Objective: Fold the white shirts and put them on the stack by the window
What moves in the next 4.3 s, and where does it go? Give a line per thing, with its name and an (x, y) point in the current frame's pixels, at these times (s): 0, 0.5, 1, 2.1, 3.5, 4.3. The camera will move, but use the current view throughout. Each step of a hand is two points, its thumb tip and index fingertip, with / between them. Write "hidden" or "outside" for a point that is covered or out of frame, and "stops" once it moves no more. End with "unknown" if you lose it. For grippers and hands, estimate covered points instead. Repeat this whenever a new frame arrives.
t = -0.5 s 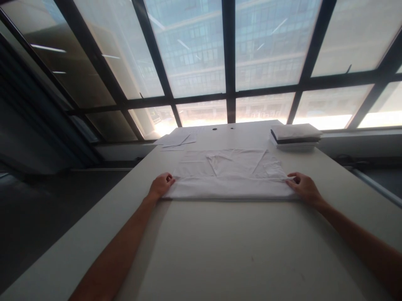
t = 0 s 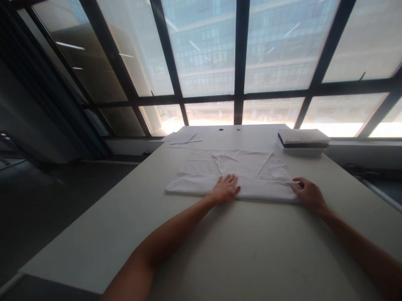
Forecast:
left hand: (240, 187)/(238, 177) (198, 183)/(197, 175) (193, 181)/(189, 173) (235, 185)/(238, 176) (253, 214)/(256, 201) (228, 199)/(227, 187)
right hand: (292, 185)/(293, 180) (292, 185)/(292, 181) (291, 182)/(291, 177) (277, 180)/(279, 171) (271, 204)/(262, 191) (268, 204)/(262, 191)

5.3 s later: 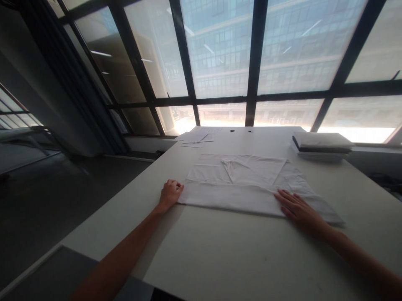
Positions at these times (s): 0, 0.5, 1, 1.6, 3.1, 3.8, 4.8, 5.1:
left hand: (182, 186)/(180, 187) (180, 186)/(179, 188) (203, 193)/(202, 183) (191, 195)/(191, 184) (204, 156)/(201, 156) (199, 148)/(197, 149) (186, 182)/(193, 183) (206, 177)/(211, 173)
right hand: (281, 208)/(274, 195) (281, 207)/(275, 194) (279, 207)/(273, 194) (289, 212)/(282, 196) (279, 163)/(279, 162) unknown

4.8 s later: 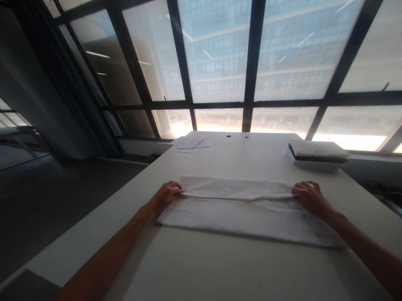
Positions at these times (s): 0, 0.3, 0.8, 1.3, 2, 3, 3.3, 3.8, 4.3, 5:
left hand: (178, 193)/(185, 193) (199, 187)/(205, 183) (233, 187)/(232, 178) (188, 178)/(188, 172) (241, 191)/(241, 182) (250, 201)/(252, 191) (252, 206)/(256, 195) (253, 206)/(260, 200) (254, 208)/(262, 198) (228, 186)/(227, 178)
right hand: (299, 193)/(293, 197) (298, 192)/(285, 191) (239, 185)/(240, 176) (240, 185)/(241, 177) (247, 183)/(252, 175) (317, 176)/(307, 176) (312, 177)/(304, 178) (308, 178)/(301, 180) (269, 183)/(269, 176) (277, 190)/(279, 183)

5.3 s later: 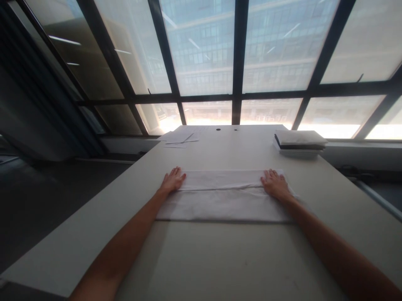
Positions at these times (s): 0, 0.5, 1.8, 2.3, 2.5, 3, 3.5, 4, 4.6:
white shirt: (226, 194) (226, 194) (226, 194) (226, 194) (226, 194) (226, 194) (225, 195) (222, 195) (207, 196)
left hand: (185, 175)/(182, 169) (220, 174)/(217, 166) (229, 200)/(233, 186) (167, 203)/(170, 189) (188, 193)/(189, 179) (260, 193)/(257, 180) (263, 200)/(261, 185) (262, 196)/(263, 187) (241, 170)/(245, 174)
right hand: (263, 179)/(265, 172) (265, 176)/(265, 171) (247, 200)/(242, 185) (247, 200)/(242, 185) (256, 201)/(249, 187) (292, 182)/(288, 177) (288, 186)/(285, 188) (280, 179)/(274, 177) (237, 182)/(235, 177)

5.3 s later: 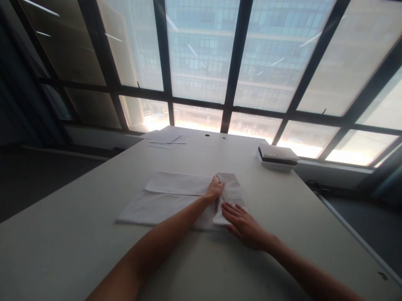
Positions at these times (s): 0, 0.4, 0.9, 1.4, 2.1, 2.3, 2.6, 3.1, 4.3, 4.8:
left hand: (225, 182)/(222, 178) (223, 183)/(221, 177) (222, 183)/(217, 170) (244, 213)/(241, 196) (258, 261)/(265, 233) (257, 264)/(269, 239) (245, 219)/(251, 220) (221, 191)/(224, 182) (146, 182)/(145, 177) (155, 183)/(158, 177)
right hand: (230, 220)/(221, 208) (236, 168)/(230, 171) (235, 177)/(235, 175) (230, 185)/(226, 180) (220, 184)/(219, 176) (215, 184)/(213, 176) (228, 170)/(223, 167) (221, 191)/(220, 182) (219, 209)/(217, 193) (238, 187)/(234, 177)

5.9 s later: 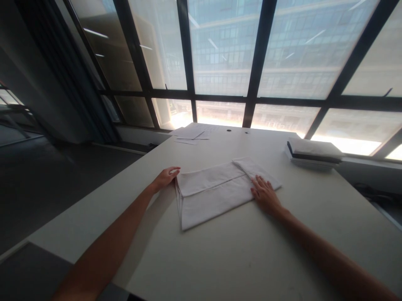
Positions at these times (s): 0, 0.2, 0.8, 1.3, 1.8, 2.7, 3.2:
white shirt: (221, 191) (221, 191) (221, 188) (229, 182) (238, 184) stops
left hand: (181, 171)/(182, 169) (182, 174)/(184, 171) (179, 172)/(182, 177) (191, 153)/(192, 161) (226, 162)/(223, 164) stops
right hand: (253, 189)/(251, 180) (235, 204)/(230, 194) (188, 231)/(184, 223) (213, 206)/(206, 196) (248, 198)/(248, 192) (254, 194)/(253, 191) (253, 194)/(253, 190)

